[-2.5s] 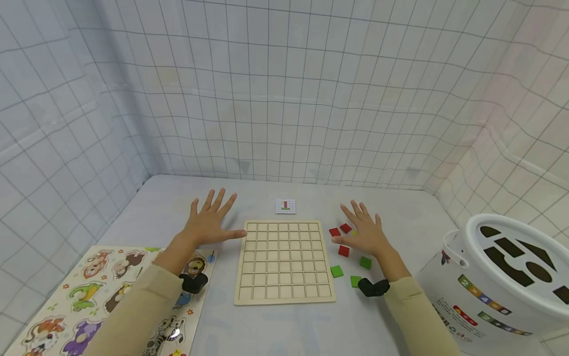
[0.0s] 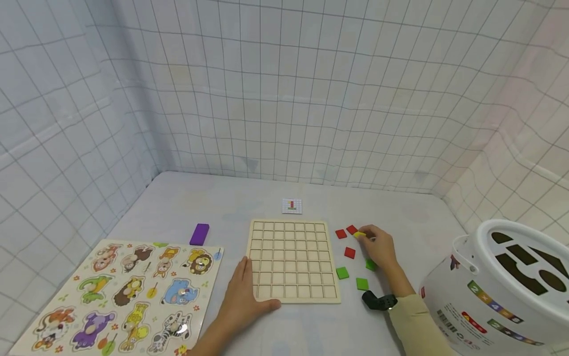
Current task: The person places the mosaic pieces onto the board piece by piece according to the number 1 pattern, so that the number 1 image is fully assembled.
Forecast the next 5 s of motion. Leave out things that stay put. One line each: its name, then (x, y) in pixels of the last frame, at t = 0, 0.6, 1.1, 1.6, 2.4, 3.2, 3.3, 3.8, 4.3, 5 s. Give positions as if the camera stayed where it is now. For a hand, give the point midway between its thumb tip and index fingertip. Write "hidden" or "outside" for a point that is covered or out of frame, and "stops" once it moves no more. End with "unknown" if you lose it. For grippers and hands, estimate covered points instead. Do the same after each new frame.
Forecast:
yellow square mosaic tile: (359, 234) (344, 230) (329, 227) (314, 226) (291, 230) (280, 235) stops
right hand: (350, 233) (334, 228) (319, 226) (304, 226) (281, 229) (270, 233) (269, 233) (269, 233) (269, 233) (279, 231)

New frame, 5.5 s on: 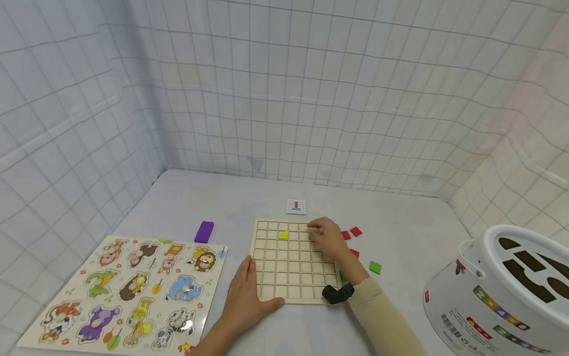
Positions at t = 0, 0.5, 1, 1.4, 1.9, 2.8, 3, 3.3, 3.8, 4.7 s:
red square mosaic tile: (356, 231) (356, 231) (356, 231) (356, 231) (355, 231) (356, 229) (355, 229) (350, 228) (339, 226) (320, 227)
right hand: (299, 228) (316, 228) (335, 225) (347, 226) (346, 228) (345, 228) (345, 227) (342, 225) (330, 222) (310, 223)

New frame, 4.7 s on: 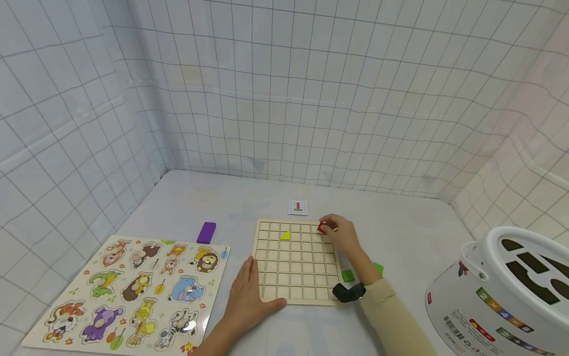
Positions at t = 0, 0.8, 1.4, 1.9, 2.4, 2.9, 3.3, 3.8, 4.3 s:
red square mosaic tile: (322, 227) (305, 232) (295, 235) stops
right hand: (311, 224) (294, 229) (285, 232) (284, 233) (285, 233) (293, 232) (304, 232) (319, 229) (335, 231)

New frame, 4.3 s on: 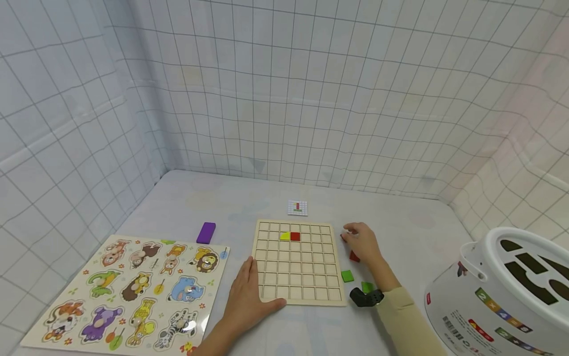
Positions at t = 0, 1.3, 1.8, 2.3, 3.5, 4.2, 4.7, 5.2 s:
red square mosaic tile: hidden (341, 235) (334, 233) (323, 233) (299, 246) stops
right hand: (335, 231) (332, 230) (324, 228) (314, 229) (288, 241) stops

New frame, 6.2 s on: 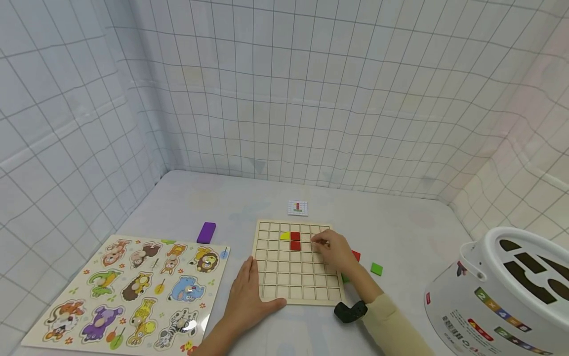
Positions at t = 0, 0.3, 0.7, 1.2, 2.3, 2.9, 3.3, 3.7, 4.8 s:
red square mosaic tile: (357, 256) hidden hidden hidden (354, 255) (352, 258) (346, 255) (336, 254) (309, 252)
right hand: (303, 243) (310, 243) (321, 244) (335, 246) (341, 253) (342, 252) (335, 249) (324, 248) (297, 247)

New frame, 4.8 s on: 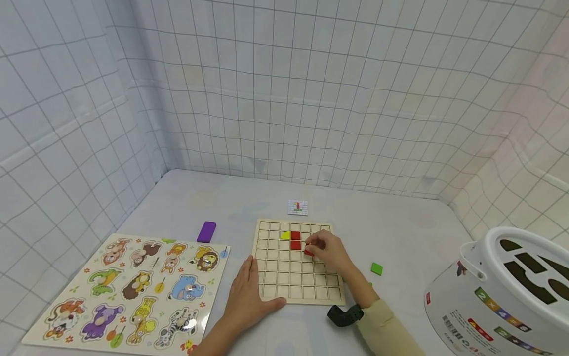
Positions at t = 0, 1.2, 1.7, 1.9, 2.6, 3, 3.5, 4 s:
red square mosaic tile: (309, 251) (295, 256) stops
right hand: (297, 246) (281, 251) (282, 251) (283, 250) (302, 249) (316, 251) (331, 252) (344, 253)

